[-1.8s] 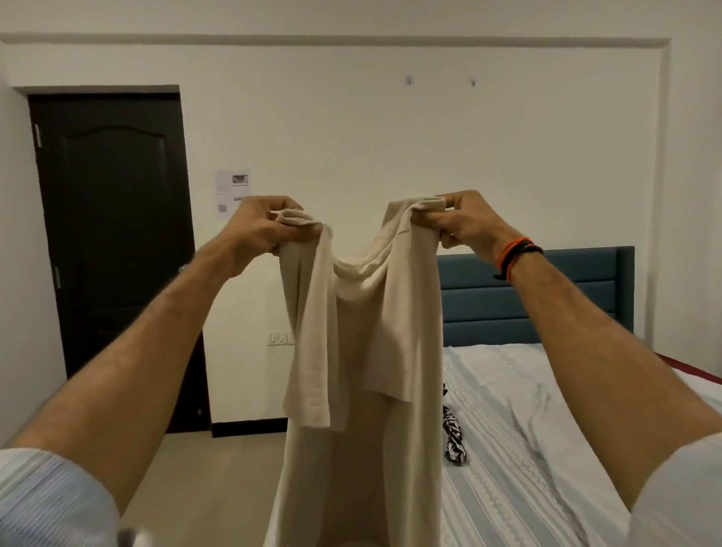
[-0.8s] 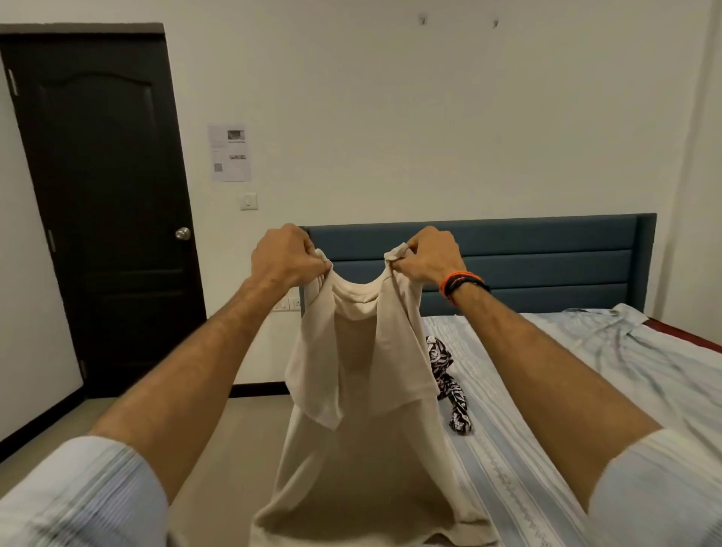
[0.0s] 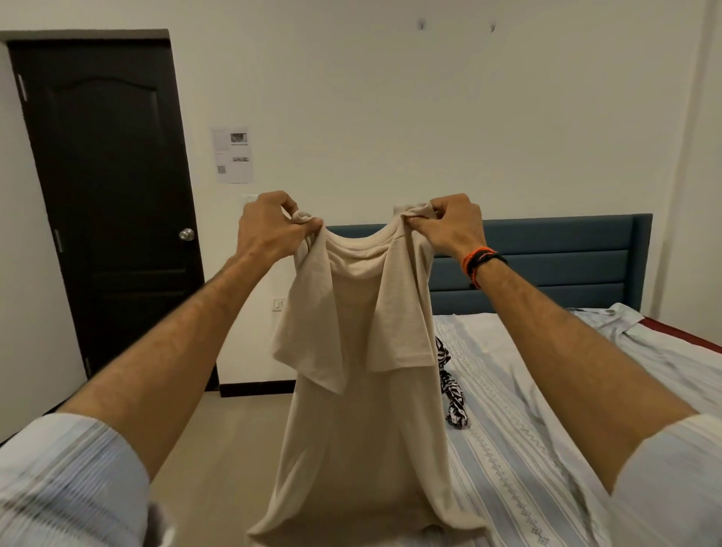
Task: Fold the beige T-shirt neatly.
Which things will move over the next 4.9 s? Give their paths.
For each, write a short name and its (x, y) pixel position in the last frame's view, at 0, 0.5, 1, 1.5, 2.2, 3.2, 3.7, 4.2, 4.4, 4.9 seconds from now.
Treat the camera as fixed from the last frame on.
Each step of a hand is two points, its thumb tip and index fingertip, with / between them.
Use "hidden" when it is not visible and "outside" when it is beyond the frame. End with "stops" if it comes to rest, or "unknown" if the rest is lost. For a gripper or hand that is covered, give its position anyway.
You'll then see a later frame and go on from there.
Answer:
beige T-shirt: (363, 383) (360, 393) (362, 437) (356, 406) (357, 382) (359, 451) (358, 454) (357, 464) (357, 469) (356, 472)
left hand: (324, 217)/(298, 216) (331, 231)/(304, 233) (312, 327)/(287, 336) (288, 249)/(287, 271) (270, 160)/(260, 180) (341, 371)/(334, 368) (331, 474)/(326, 456) outside/(344, 540) outside/(349, 541) outside
right hand: (406, 213)/(415, 222) (405, 224)/(411, 228) (413, 312)/(425, 319) (435, 249)/(432, 265) (461, 153)/(457, 183) (399, 361)/(403, 363) (386, 469)/(390, 452) outside/(391, 537) outside outside

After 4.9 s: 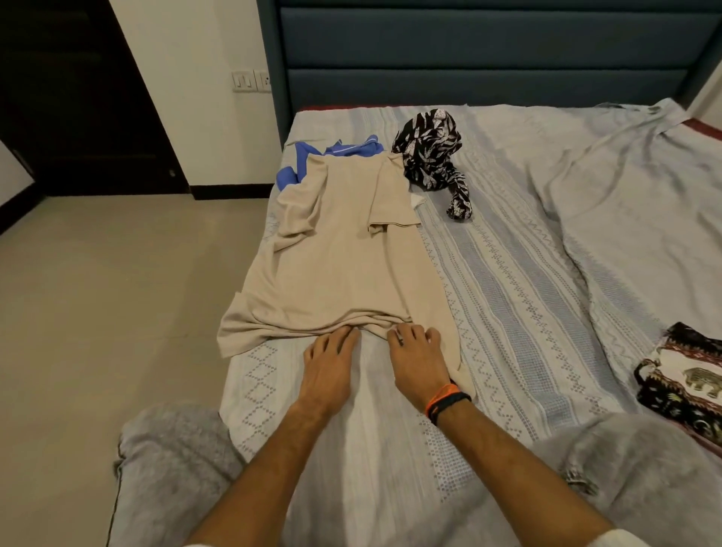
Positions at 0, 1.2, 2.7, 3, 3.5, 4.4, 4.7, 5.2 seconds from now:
beige T-shirt: (344, 254) (347, 271) (344, 283) stops
left hand: (339, 369)/(354, 320) (329, 383)/(339, 364) (364, 411)/(365, 392) (386, 415)/(399, 397) (378, 415)/(389, 408) (353, 414)/(365, 388) (325, 407)/(351, 379) (334, 381)/(337, 369)
right hand: (412, 370)/(403, 348) (404, 373)/(393, 359) (390, 390)/(413, 378) (419, 387)/(438, 370) (439, 391)/(448, 378) (461, 371)/(471, 371) (480, 379)/(495, 365) (353, 407)/(360, 370)

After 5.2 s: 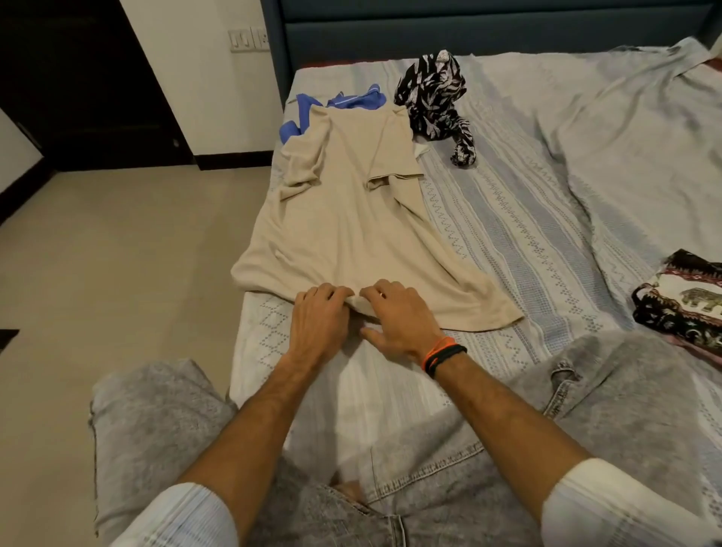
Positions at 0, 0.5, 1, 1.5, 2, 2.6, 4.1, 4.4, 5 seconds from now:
beige T-shirt: (350, 217) (354, 221) (345, 226) (342, 229) (338, 231) (340, 229) (357, 229) stops
left hand: (341, 306)/(343, 297) (278, 327)/(286, 299) (260, 293)/(246, 303) (228, 303)/(228, 314) (214, 303)/(212, 314) (217, 305)/(207, 322) (429, 330)/(424, 308) (419, 340)/(429, 301) (394, 347)/(413, 327)
right hand: (359, 328)/(366, 297) (386, 321)/(379, 306) (309, 328)/(320, 312) (288, 333)/(291, 305) (309, 333)/(294, 315) (310, 320)/(309, 312) (456, 295)/(480, 273) (482, 268)/(492, 275) (477, 285)/(513, 288)

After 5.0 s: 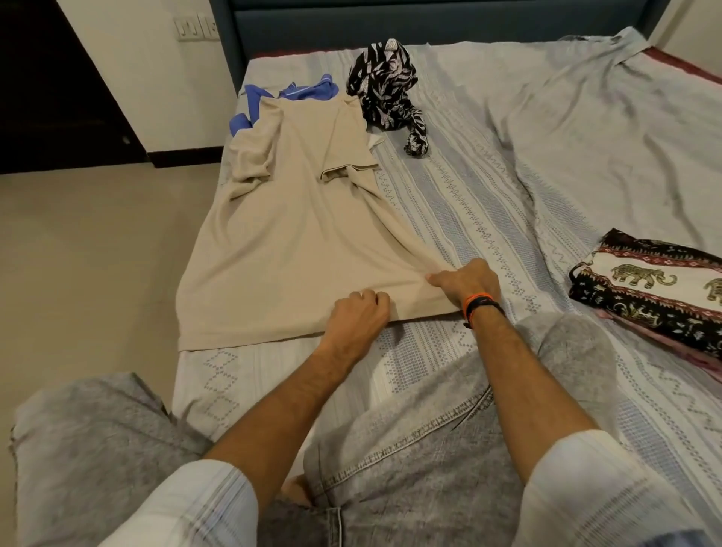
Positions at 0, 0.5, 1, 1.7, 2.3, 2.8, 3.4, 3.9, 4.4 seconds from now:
beige T-shirt: (305, 221) (301, 224) (301, 217) (298, 214) (292, 222) (290, 229) (298, 222) (305, 218) (305, 222)
left hand: (348, 339)/(365, 318) (367, 280)/(372, 284) (393, 222)/(391, 238) (338, 248)/(342, 215) (349, 305)/(332, 303) (347, 332)/(318, 329) (323, 215)/(324, 212) (353, 185)/(346, 192) (327, 199)/(333, 192)
right hand: (425, 273)/(461, 274) (413, 288)/(418, 267) (381, 302)/(370, 271) (350, 324)/(332, 297) (368, 302)/(387, 304) (379, 323)/(405, 319) (368, 232)/(376, 222) (354, 207)/(376, 194) (357, 205)/(365, 192)

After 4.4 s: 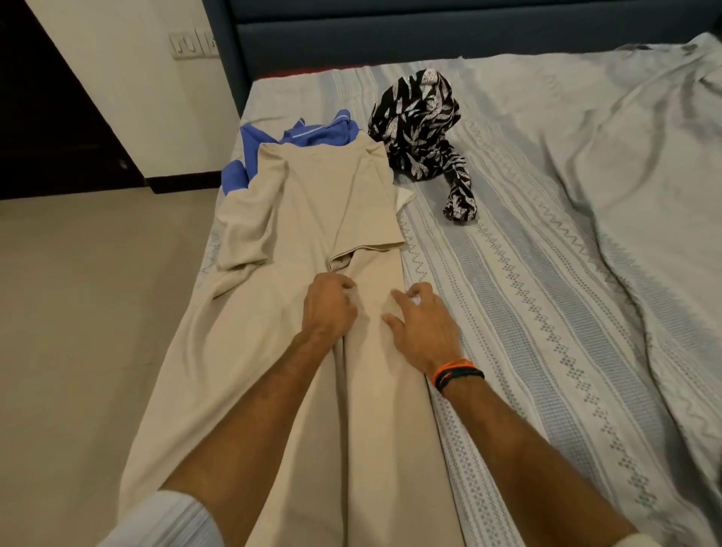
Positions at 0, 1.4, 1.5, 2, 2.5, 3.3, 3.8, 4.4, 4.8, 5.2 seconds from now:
beige T-shirt: (314, 333) (328, 309) (326, 307) (328, 304) (326, 297) (320, 303) (324, 299) (332, 307) (332, 307) (338, 292)
left hand: (343, 298)/(351, 285) (341, 196)/(328, 185) (347, 199)/(331, 191) (318, 179)/(311, 176) (325, 165)/(318, 173) (292, 199)/(274, 186) (314, 209)/(312, 191) (315, 247)/(303, 219) (261, 344)/(251, 307) (147, 482)/(110, 469)
right hand: (385, 313)/(395, 288) (369, 239)/(362, 214) (367, 239)/(360, 208) (367, 224)/(364, 185) (371, 196)/(374, 156) (314, 256)/(316, 244) (330, 211)/(338, 200) (349, 247)/(370, 219) (293, 347)/(300, 313) (176, 495)/(191, 446)

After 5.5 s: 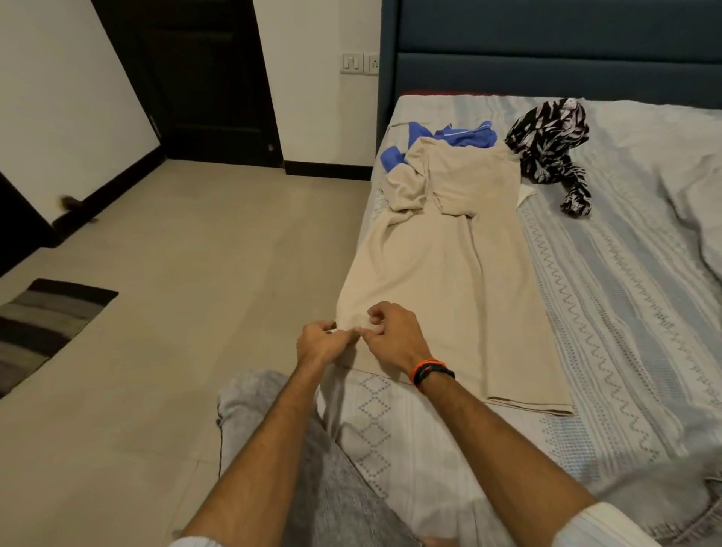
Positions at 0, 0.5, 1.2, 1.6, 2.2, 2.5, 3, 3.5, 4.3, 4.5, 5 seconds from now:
beige T-shirt: (449, 262) (452, 260) (465, 258) (456, 258) (454, 257) stops
left hand: (362, 329)/(340, 329) (350, 331)/(336, 329) (389, 347)/(396, 335) (415, 331)/(400, 319) (400, 367)/(389, 340) (394, 349)/(391, 330) (345, 327)/(341, 304) (325, 324)/(322, 321) (316, 343)/(315, 326) (304, 339)/(309, 327) (311, 339)/(326, 320)
right hand: (359, 327)/(370, 312) (352, 310)/(361, 311) (389, 310)/(393, 314) (416, 321)/(446, 310) (400, 361)/(413, 345) (414, 327)/(413, 329) (412, 343)/(420, 325) (399, 363)/(406, 351) (444, 363)/(427, 353) (421, 377)/(418, 355) (385, 349)/(396, 349)

